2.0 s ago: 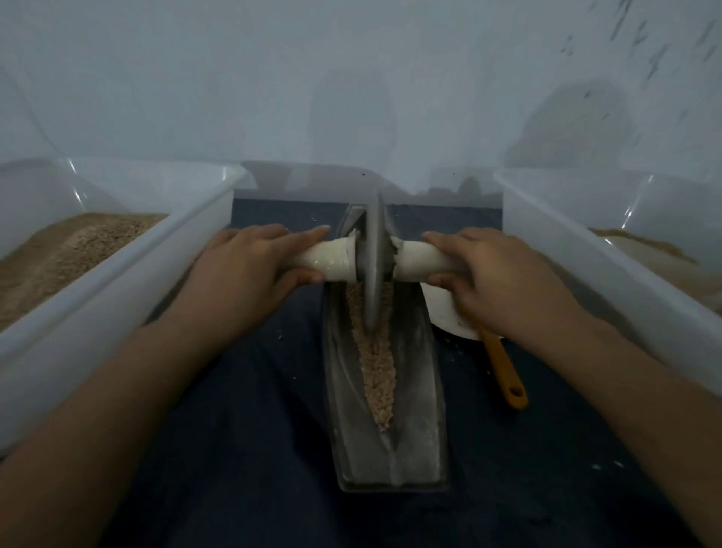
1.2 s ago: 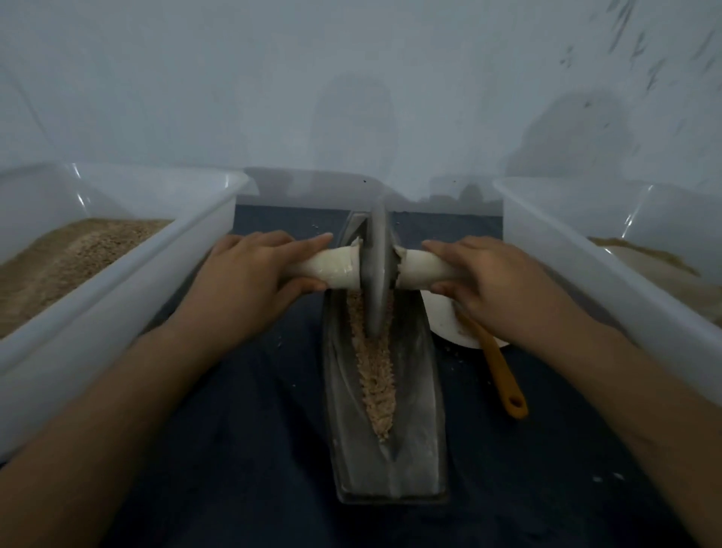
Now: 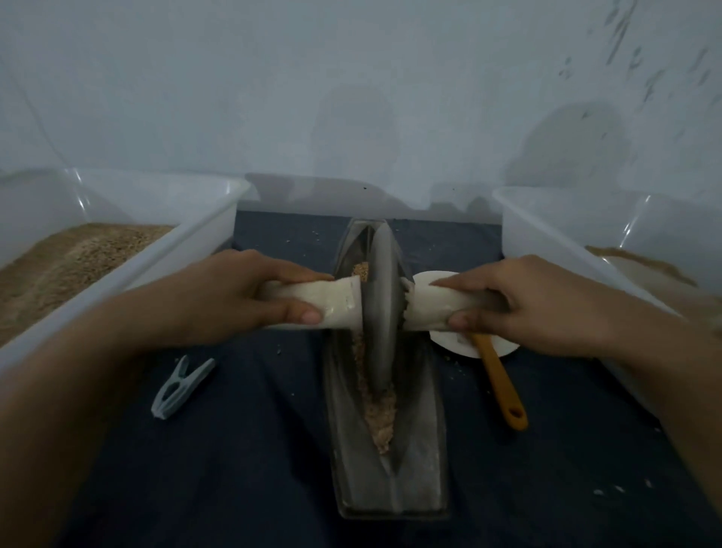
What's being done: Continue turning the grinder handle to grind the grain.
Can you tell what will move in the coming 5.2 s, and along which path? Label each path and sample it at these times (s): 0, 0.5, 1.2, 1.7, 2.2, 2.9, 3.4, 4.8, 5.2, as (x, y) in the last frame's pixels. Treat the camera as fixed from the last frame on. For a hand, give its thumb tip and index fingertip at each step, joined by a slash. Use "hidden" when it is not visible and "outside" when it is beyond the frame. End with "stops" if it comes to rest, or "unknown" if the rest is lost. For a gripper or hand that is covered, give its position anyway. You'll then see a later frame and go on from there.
metal grinding wheel with white handles: (382, 304) (382, 307) (380, 299) (376, 278) (384, 315) (385, 321) (381, 297) (374, 275) (386, 321)
left hand: (339, 321)/(358, 280) (325, 314)/(351, 277) (325, 315)/(353, 272) (324, 295)/(340, 235) (320, 319)/(354, 278) (317, 322)/(355, 292) (326, 306)/(351, 259) (335, 290)/(332, 236) (318, 326)/(354, 288)
right hand: (439, 321)/(413, 286) (437, 328)/(411, 287) (434, 317)/(413, 277) (426, 286)/(416, 242) (438, 332)/(415, 301) (448, 344)/(421, 313) (433, 311)/(411, 268) (427, 281)/(413, 236) (451, 344)/(427, 320)

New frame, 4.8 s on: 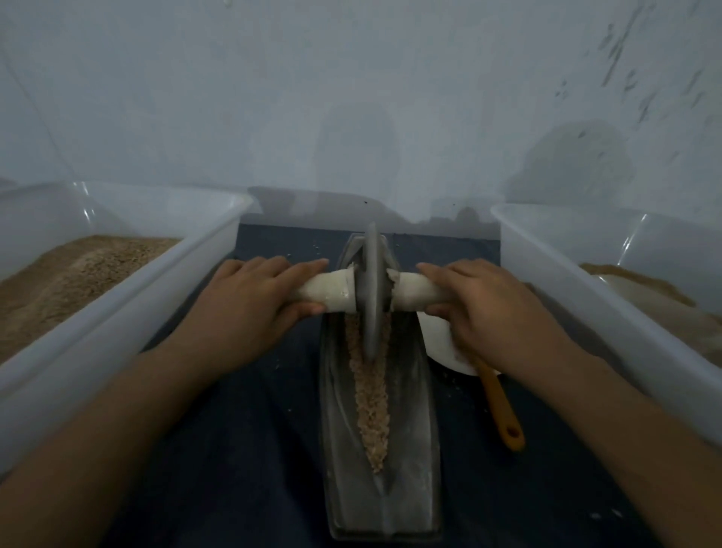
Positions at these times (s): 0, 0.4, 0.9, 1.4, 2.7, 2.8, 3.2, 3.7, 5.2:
metal grinding wheel with white handles: (372, 290) (383, 338) (379, 306) (374, 291) (385, 331) (380, 312) (380, 319) (374, 289) (373, 290)
left hand: (334, 305)/(331, 252) (316, 344)/(352, 305) (336, 313)/(343, 268) (336, 305)/(332, 256) (324, 336)/(355, 299) (330, 320)/(352, 286) (323, 344)/(347, 290) (331, 304)/(332, 251) (332, 306)/(333, 261)
right hand: (426, 297)/(412, 252) (448, 362)/(424, 337) (430, 319)/(409, 275) (425, 297)/(411, 253) (442, 348)/(411, 316) (433, 316)/(406, 278) (433, 333)/(407, 301) (426, 296)/(412, 248) (423, 297)/(409, 250)

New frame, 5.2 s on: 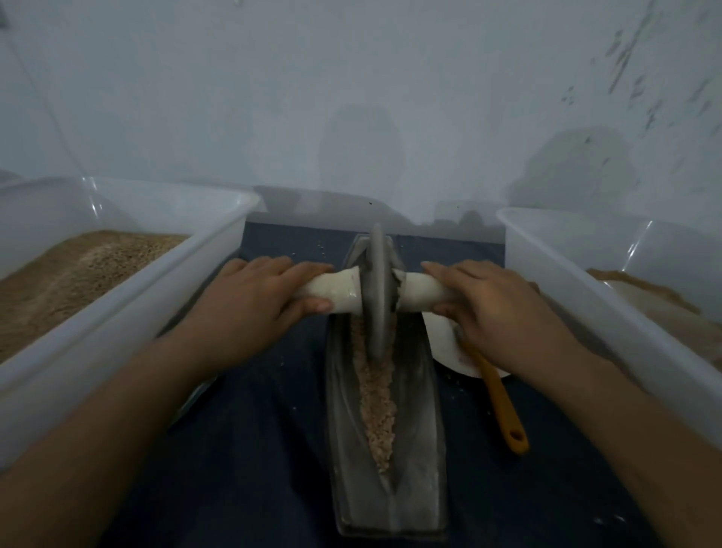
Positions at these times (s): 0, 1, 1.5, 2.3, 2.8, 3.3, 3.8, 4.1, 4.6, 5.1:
metal grinding wheel with white handles: (379, 290) (383, 310) (373, 299) (380, 292) (390, 333) (384, 325) (381, 291) (390, 335) (379, 296) (378, 311)
left hand: (339, 306)/(339, 261) (324, 312)/(348, 283) (321, 311)/(332, 282) (342, 300)/(336, 252) (329, 336)/(353, 312) (326, 326)/(347, 298) (337, 313)/(336, 248) (322, 333)/(354, 303) (328, 317)/(340, 254) (333, 320)/(340, 282)
right hand: (429, 299)/(416, 252) (431, 318)/(408, 269) (424, 298)/(407, 249) (430, 298)/(422, 245) (443, 352)/(421, 320) (435, 338)/(412, 298) (427, 302)/(421, 249) (449, 366)/(416, 334) (425, 304)/(415, 249) (429, 321)/(412, 268)

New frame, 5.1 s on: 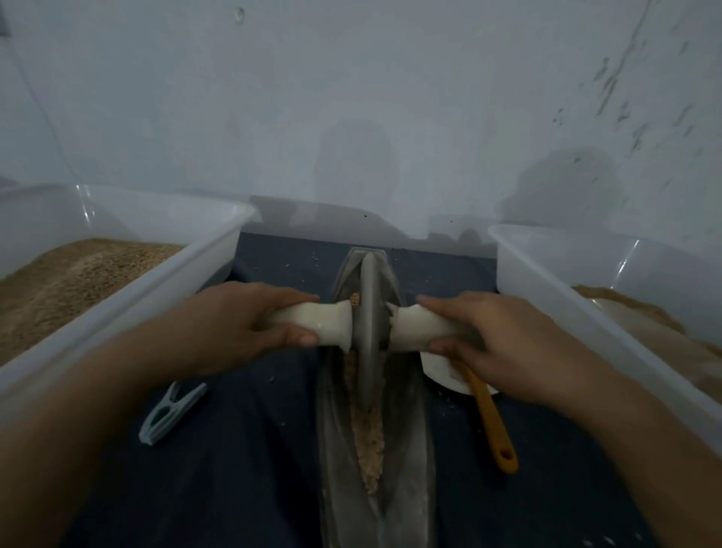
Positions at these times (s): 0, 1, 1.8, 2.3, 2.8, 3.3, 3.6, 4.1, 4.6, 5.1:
metal grinding wheel with white handles: (370, 327) (366, 310) (374, 322) (371, 313) (381, 354) (374, 333) (377, 334) (378, 353) (370, 312) (373, 329)
left hand: (324, 336)/(332, 297) (320, 332)/(331, 270) (324, 341)/(338, 280) (326, 333)/(337, 271) (314, 364)/(351, 327) (321, 343)/(341, 306) (326, 338)/(345, 307) (310, 368)/(346, 321) (322, 336)/(336, 269) (328, 336)/(342, 303)
right hand: (420, 338)/(405, 284) (416, 322)/(406, 268) (423, 337)/(406, 284) (418, 323)/(408, 268) (437, 384)/(407, 336) (423, 350)/(401, 296) (423, 350)/(403, 293) (434, 388)/(402, 337) (414, 321)/(405, 263) (419, 343)/(402, 285)

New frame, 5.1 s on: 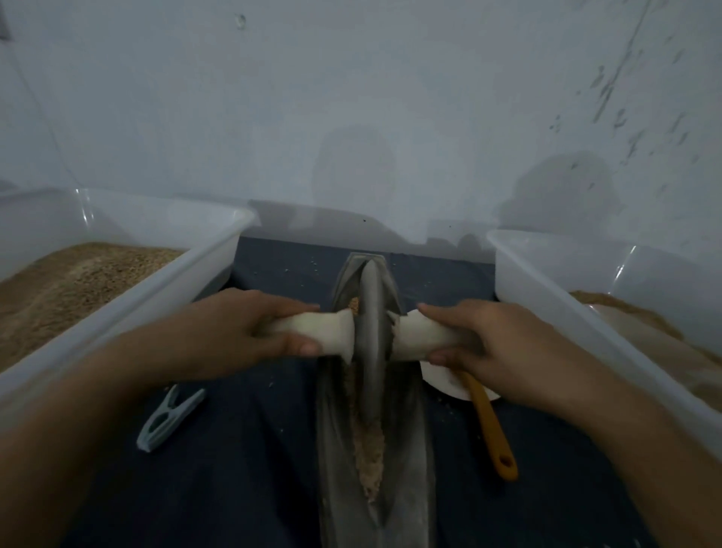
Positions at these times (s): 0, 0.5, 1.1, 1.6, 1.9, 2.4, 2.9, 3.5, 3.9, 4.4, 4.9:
metal grinding wheel with white handles: (372, 336) (381, 364) (373, 329) (373, 315) (377, 349) (368, 311) (376, 351) (381, 365) (372, 310) (379, 351) (372, 345)
left hand: (328, 343)/(341, 309) (309, 378)/(348, 331) (322, 351)/(343, 295) (329, 332)/(338, 272) (321, 360)/(344, 316) (324, 326)/(332, 263) (321, 364)/(347, 324) (316, 374)/(349, 333) (324, 323)/(332, 261) (320, 365)/(348, 326) (313, 367)/(337, 318)
right hand: (418, 349)/(401, 292) (441, 400)/(409, 348) (418, 342)/(402, 284) (415, 322)/(408, 265) (424, 370)/(401, 318) (414, 318)/(410, 262) (426, 369)/(404, 307) (441, 401)/(407, 357) (414, 318)/(407, 262) (428, 375)/(402, 320) (422, 360)/(401, 311)

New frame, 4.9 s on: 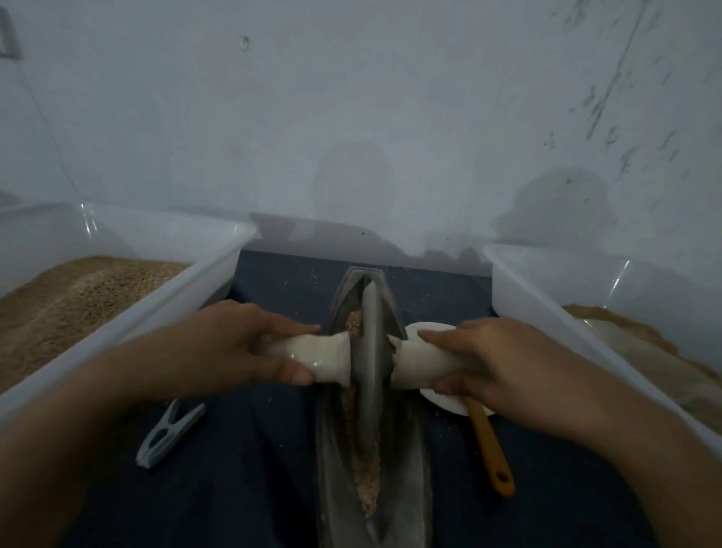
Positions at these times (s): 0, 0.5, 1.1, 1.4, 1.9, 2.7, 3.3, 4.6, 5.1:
metal grinding wheel with white handles: (370, 360) (367, 326) (370, 334) (370, 356) (372, 327) (367, 329) (367, 340) (377, 375) (372, 347)
left hand: (313, 383)/(336, 334) (323, 343)/(330, 280) (324, 348)/(338, 290) (315, 375)/(341, 329) (322, 343)/(333, 281) (322, 349)/(333, 284) (324, 355)/(335, 300) (317, 382)/(343, 346) (322, 367)/(341, 315)
right hand: (419, 376)/(399, 327) (410, 334)/(403, 278) (412, 342)/(403, 286) (419, 373)/(395, 319) (412, 342)/(405, 285) (411, 338)/(403, 280) (411, 348)/(401, 290) (429, 405)/(404, 355) (414, 360)/(399, 302)

